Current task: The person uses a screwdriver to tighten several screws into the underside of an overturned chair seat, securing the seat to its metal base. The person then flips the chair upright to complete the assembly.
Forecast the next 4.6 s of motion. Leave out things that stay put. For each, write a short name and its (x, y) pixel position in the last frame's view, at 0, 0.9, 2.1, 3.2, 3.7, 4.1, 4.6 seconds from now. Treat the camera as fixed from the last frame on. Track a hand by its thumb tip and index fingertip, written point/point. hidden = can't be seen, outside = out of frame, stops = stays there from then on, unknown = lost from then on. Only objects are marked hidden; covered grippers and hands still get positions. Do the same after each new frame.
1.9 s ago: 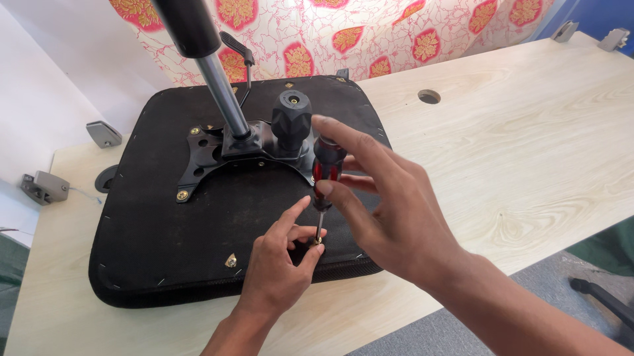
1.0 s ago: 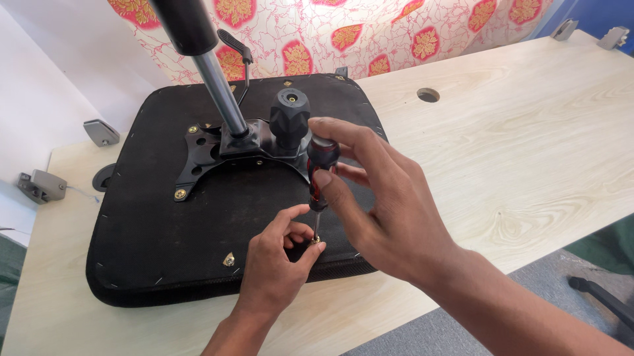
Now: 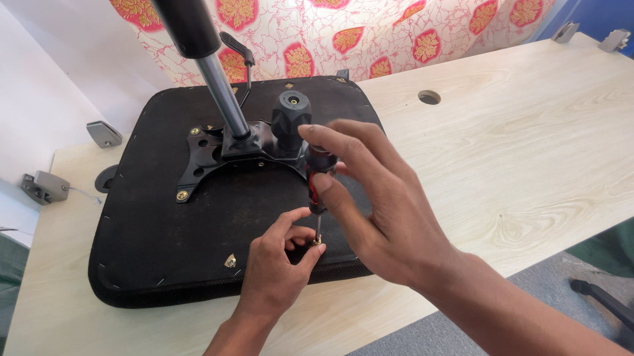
left hand: (323, 245)/(310, 214) (321, 245)/(310, 213) (323, 250)/(310, 215) (323, 249)/(312, 215) (322, 250)/(312, 217) (322, 250)/(313, 218) (322, 252)/(314, 245)

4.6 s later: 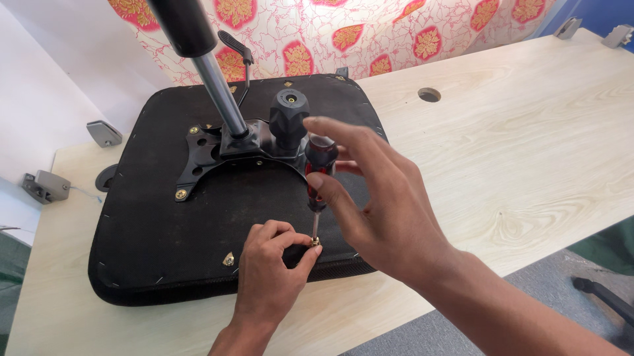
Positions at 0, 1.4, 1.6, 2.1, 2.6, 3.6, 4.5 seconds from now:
left hand: (320, 251)/(312, 244) (318, 250)/(312, 244) (318, 251)/(312, 245) (319, 250)/(311, 243) (322, 240)/(316, 237) (329, 238)/(318, 222) (331, 231)/(324, 221)
right hand: (315, 179)/(311, 124) (312, 178)/(305, 128) (316, 174)/(303, 128) (306, 181)/(298, 125) (308, 174)/(309, 131) (303, 180)/(294, 128) (301, 184)/(295, 131)

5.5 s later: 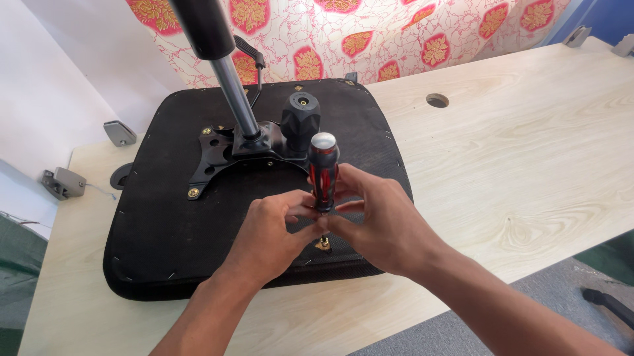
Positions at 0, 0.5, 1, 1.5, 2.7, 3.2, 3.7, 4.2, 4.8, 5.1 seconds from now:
red and black screwdriver: (323, 182) (341, 185) (340, 183) (346, 178) (337, 181) (330, 178) (333, 177) (314, 183) (316, 184) (324, 184)
left hand: (329, 227)/(327, 209) (332, 235)/(326, 194) (330, 233)/(324, 192) (328, 230)/(321, 189) (334, 232)/(320, 176) (333, 231)/(320, 176) (332, 232)/(321, 176) (327, 234)/(320, 195) (329, 239)/(324, 206) (333, 241)/(329, 226)
right hand: (322, 222)/(319, 194) (327, 222)/(340, 183) (324, 220)/(331, 186) (329, 218)/(331, 178) (317, 220)/(330, 195) (324, 222)/(330, 192) (318, 221)/(325, 191) (317, 225)/(318, 200) (317, 224)/(323, 224) (313, 229)/(334, 229)

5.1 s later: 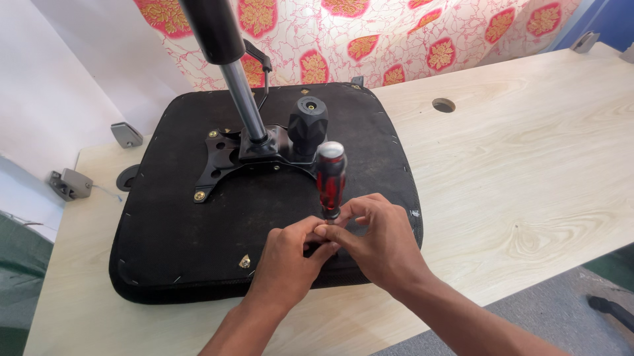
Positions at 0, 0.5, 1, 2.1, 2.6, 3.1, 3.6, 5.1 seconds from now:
red and black screwdriver: (331, 188) (338, 187) (351, 193) (368, 195) (364, 189) (363, 192) (364, 179) (342, 188)
left hand: (339, 246)/(335, 230) (335, 263)/(329, 232) (340, 248)/(333, 243) (336, 256)/(330, 239) (339, 255)/(327, 251) (337, 253)/(331, 246) (336, 251)/(330, 250) (337, 250)/(331, 243)
right hand: (319, 234)/(340, 234) (329, 232)/(340, 231) (330, 235)/(336, 230) (331, 229)/(326, 232) (326, 230)/(332, 230) (334, 235)/(334, 233) (344, 227)/(334, 219) (329, 231)/(326, 229)

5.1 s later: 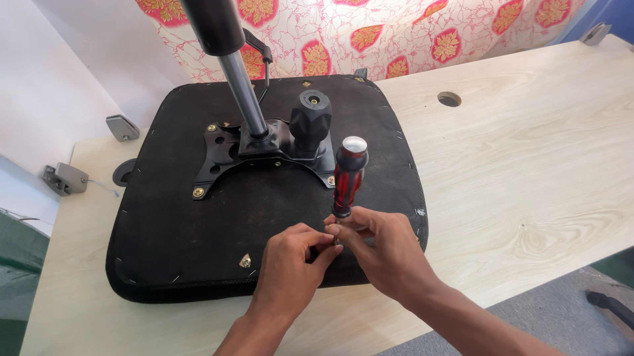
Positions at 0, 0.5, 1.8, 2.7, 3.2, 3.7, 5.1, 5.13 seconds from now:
red and black screwdriver: (346, 186) (361, 189) (347, 191) (371, 186) (350, 190) (351, 191) (340, 188) (341, 188)
left hand: (339, 249)/(333, 242) (337, 249)/(334, 245) (339, 249)/(330, 249) (339, 252)/(331, 248) (341, 253)/(333, 247) (338, 252)/(331, 245) (335, 265)/(332, 247) (335, 264)/(332, 247)
right hand: (331, 230)/(329, 228) (336, 228)/(330, 219) (335, 235)/(342, 235) (339, 235)/(333, 220) (334, 238)/(339, 235) (336, 237)/(333, 235) (341, 197)/(345, 137) (340, 196)/(348, 136)

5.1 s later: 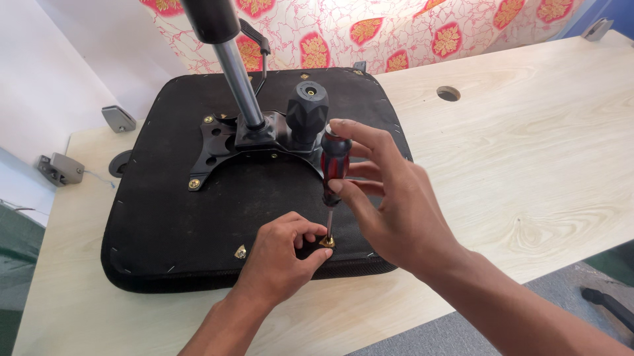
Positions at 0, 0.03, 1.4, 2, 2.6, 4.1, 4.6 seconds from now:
left hand: (329, 255)/(326, 237) (329, 254)/(326, 238) (329, 251)/(327, 237) (329, 252)/(326, 237) (330, 253)/(327, 238) (329, 252)/(326, 238) (328, 259)/(309, 216)
right hand: (335, 185)/(339, 124) (333, 184)/(342, 123) (309, 183)/(307, 129) (324, 180)/(329, 124) (342, 172)/(328, 123) (346, 175)/(347, 114) (323, 187)/(345, 128)

